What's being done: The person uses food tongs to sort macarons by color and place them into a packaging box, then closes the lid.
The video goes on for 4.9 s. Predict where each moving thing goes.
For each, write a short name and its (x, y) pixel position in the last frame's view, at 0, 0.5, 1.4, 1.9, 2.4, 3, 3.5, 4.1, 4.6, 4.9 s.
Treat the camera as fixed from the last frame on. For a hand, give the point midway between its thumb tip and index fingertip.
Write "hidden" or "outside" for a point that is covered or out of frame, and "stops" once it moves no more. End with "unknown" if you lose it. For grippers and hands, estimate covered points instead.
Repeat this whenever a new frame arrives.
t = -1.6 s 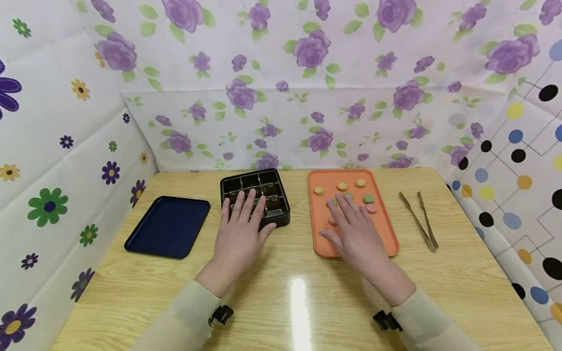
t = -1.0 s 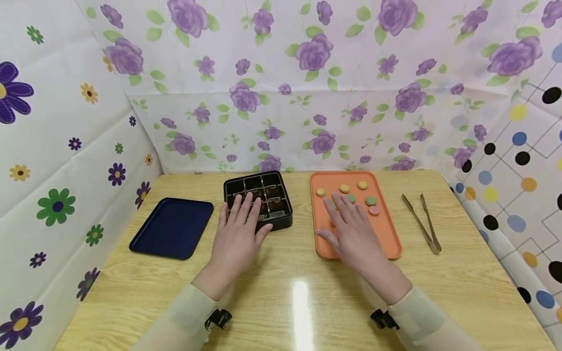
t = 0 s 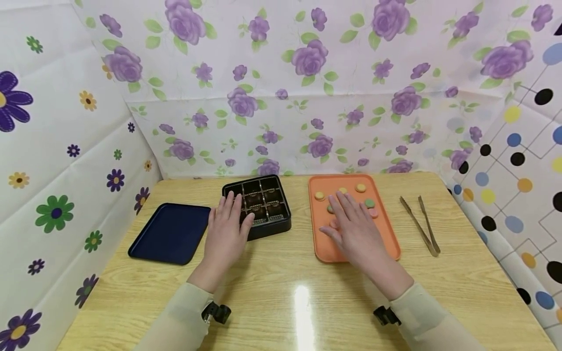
black compartment box: (257, 204) (257, 204) (257, 204) (257, 205) (258, 207) (262, 210) (264, 212) (267, 214) stops
left hand: (245, 204) (237, 199) (230, 197) (225, 199) (226, 201) (229, 203) (231, 206) unknown
right hand: (322, 212) (332, 209) (352, 205) (372, 207) (388, 205) (401, 207) (407, 208) (414, 214) (417, 220) (416, 230)

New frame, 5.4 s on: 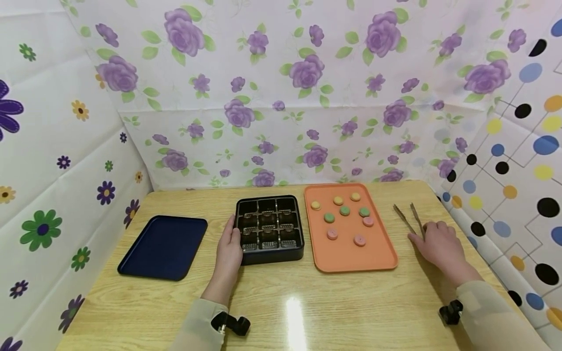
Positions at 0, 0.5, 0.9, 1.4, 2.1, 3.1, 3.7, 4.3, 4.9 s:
metal food tongs: (415, 227) (415, 225) (412, 224) (410, 220) (397, 228) (389, 241) (389, 242) (389, 241) (385, 236)
right hand: (412, 231) (414, 233) (418, 231) (416, 230) (398, 233) (389, 241) (388, 243) (389, 240) (386, 234)

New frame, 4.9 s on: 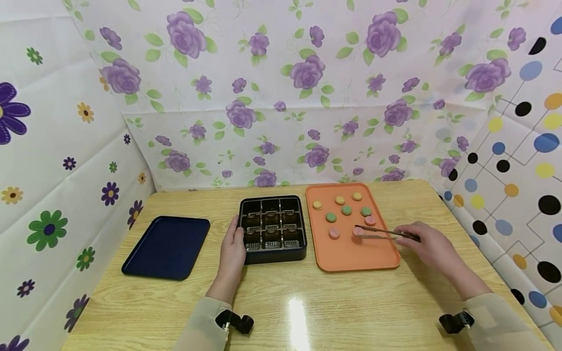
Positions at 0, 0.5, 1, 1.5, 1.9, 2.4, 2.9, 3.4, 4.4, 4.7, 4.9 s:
metal food tongs: (386, 234) (372, 229) (347, 226) (329, 227) (322, 231) (319, 232) (319, 231) (334, 225) (356, 228) stops
pink macaron: (358, 231) (345, 227) (320, 225) (302, 229) (294, 234) (291, 236) (294, 244) stops
right hand: (388, 233) (374, 228) (351, 226) (333, 226) (326, 230) (322, 231) (322, 229) (340, 226) (362, 228) stops

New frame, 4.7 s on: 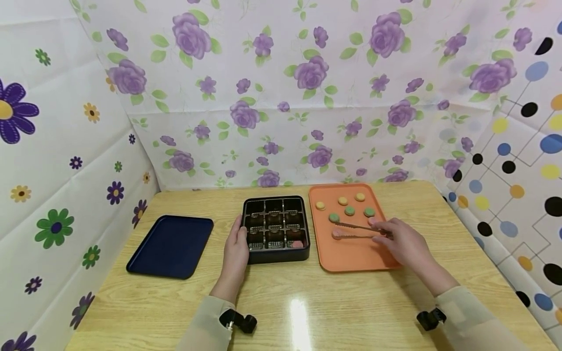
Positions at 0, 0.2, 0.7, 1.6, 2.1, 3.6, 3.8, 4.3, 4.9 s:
metal food tongs: (359, 231) (361, 232) (362, 234) (362, 234) (360, 229) (321, 216) (320, 216) stops
pink macaron: (337, 234) (337, 234) (337, 234) (337, 233) (336, 227) (299, 216) (298, 216) (294, 218) (294, 219)
right hand: (366, 230) (366, 232) (365, 236) (365, 235) (365, 227) (328, 218) (326, 217) (322, 219) (321, 219)

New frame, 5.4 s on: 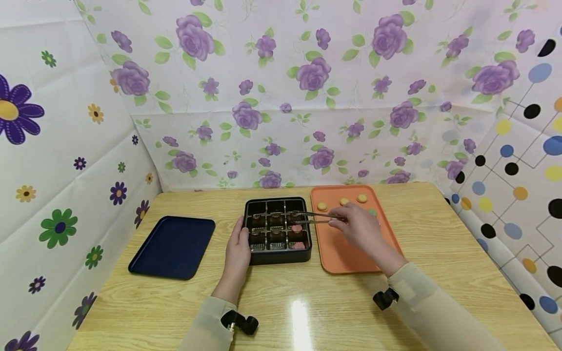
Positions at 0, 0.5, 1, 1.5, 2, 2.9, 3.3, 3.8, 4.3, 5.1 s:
metal food tongs: (319, 217) (330, 217) (344, 219) (363, 220) (377, 218) (402, 226) (404, 227) (402, 227) stops
right hand: (324, 219) (336, 219) (352, 221) (369, 223) (380, 221) (405, 228) (408, 230) (406, 230) stops

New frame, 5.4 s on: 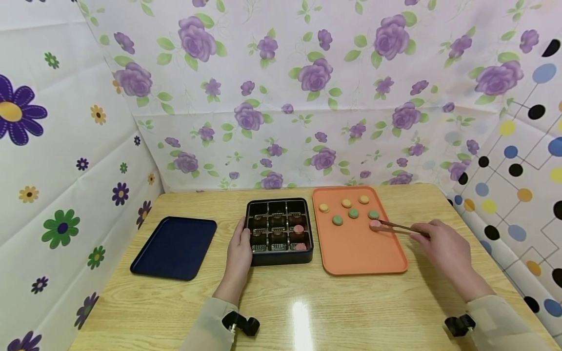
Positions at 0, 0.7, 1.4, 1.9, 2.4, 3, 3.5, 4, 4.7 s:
metal food tongs: (401, 228) (383, 219) (346, 208) (325, 207) (317, 208) (317, 208) (321, 205) (333, 205) (341, 207)
pink macaron: (375, 224) (358, 214) (323, 206) (303, 205) (296, 206) (295, 207) (297, 216) stops
right hand: (403, 231) (386, 221) (352, 211) (332, 209) (323, 208) (321, 208) (327, 206) (339, 208) (346, 211)

